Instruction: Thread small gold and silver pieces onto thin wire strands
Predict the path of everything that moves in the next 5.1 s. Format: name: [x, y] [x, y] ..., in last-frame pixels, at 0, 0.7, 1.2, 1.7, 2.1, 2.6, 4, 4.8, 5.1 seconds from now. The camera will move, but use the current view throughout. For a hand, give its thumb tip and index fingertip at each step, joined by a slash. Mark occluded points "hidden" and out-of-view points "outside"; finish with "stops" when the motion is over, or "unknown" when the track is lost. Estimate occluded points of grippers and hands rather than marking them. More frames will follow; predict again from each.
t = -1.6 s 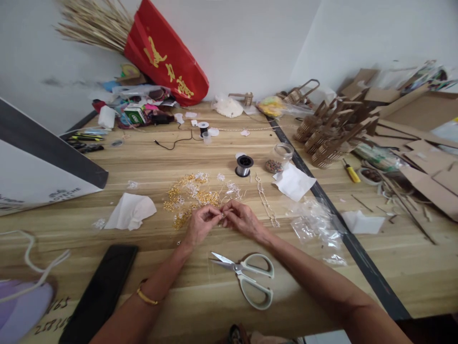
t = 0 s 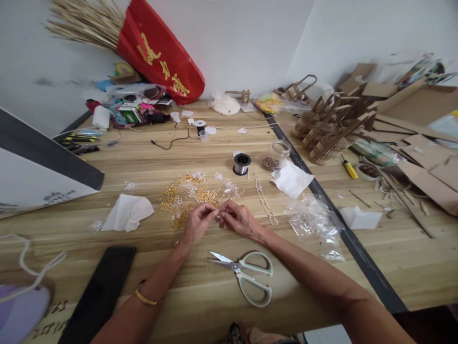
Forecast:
left hand: [219, 212]/[217, 214] [222, 214]/[219, 213] [223, 217]/[220, 214] [224, 218]/[223, 220] [224, 218]/[224, 222] [224, 220]/[224, 225] [222, 217]/[221, 218] stops

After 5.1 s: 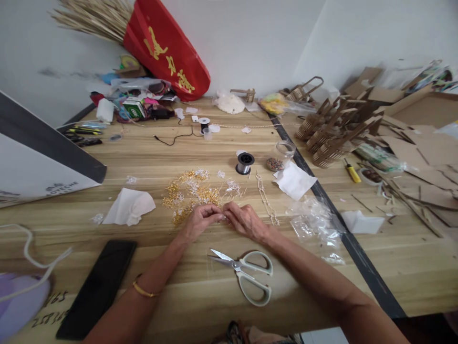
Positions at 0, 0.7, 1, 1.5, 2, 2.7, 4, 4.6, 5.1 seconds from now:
left hand: [224, 218]/[222, 218] [221, 211]/[219, 213] [219, 209]/[217, 213] [219, 208]/[217, 212] [220, 207]/[217, 210] [222, 210]/[220, 212] [224, 217]/[224, 218] [223, 216]/[224, 216] [224, 212]/[221, 211]

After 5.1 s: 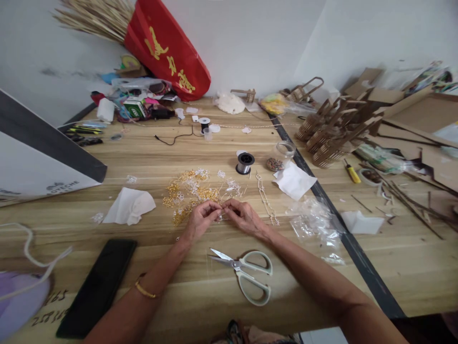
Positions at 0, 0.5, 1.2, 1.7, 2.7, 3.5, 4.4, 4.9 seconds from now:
left hand: [224, 211]/[221, 210] [225, 212]/[218, 205] [225, 213]/[221, 206] [225, 214]/[223, 212] [226, 217]/[226, 212] [224, 214]/[222, 215] [226, 221]/[222, 220] [226, 218]/[221, 217]

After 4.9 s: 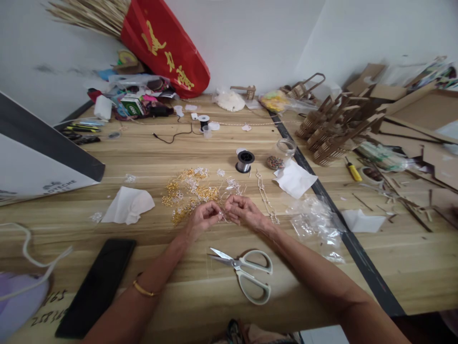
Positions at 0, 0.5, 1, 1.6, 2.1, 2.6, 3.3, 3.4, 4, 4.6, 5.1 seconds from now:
left hand: [226, 217]/[221, 217] [225, 217]/[220, 216] [223, 219]/[221, 219] [225, 214]/[223, 219] [224, 214]/[223, 218] [224, 214]/[223, 218] [226, 215]/[223, 220] [224, 213]/[222, 218] [219, 207]/[216, 214] [220, 206]/[217, 213] [224, 208]/[219, 213]
right hand: [228, 207]/[229, 212] [228, 206]/[230, 209] [228, 208]/[229, 211] [226, 207]/[227, 211] [228, 206]/[230, 209] [226, 207]/[227, 211] [224, 207]/[225, 212] [224, 207]/[225, 210] [222, 215]/[222, 218] [224, 215]/[221, 218] [238, 207]/[233, 197]

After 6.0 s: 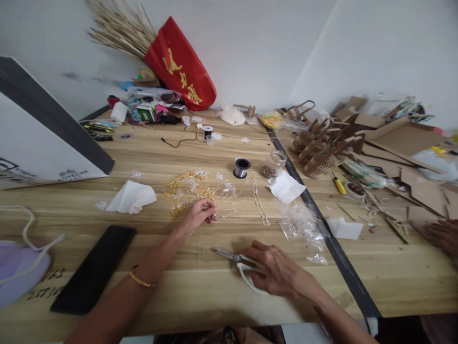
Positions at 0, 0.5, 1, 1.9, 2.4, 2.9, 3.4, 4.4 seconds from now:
white-handled scissors: [242, 262] [243, 251] [250, 245] [240, 238] [233, 232] stops
left hand: [222, 209]/[215, 210] [217, 208]/[212, 213] [214, 214]/[212, 211] [214, 211]/[211, 210] [215, 211]/[212, 209] [216, 213]/[214, 209] stops
right hand: [252, 273]/[239, 261] [252, 262]/[241, 241] [245, 258]/[242, 237] [235, 249]/[234, 235] [230, 242]/[228, 227] [230, 237]/[225, 224] [230, 238]/[225, 226] [233, 239]/[228, 230]

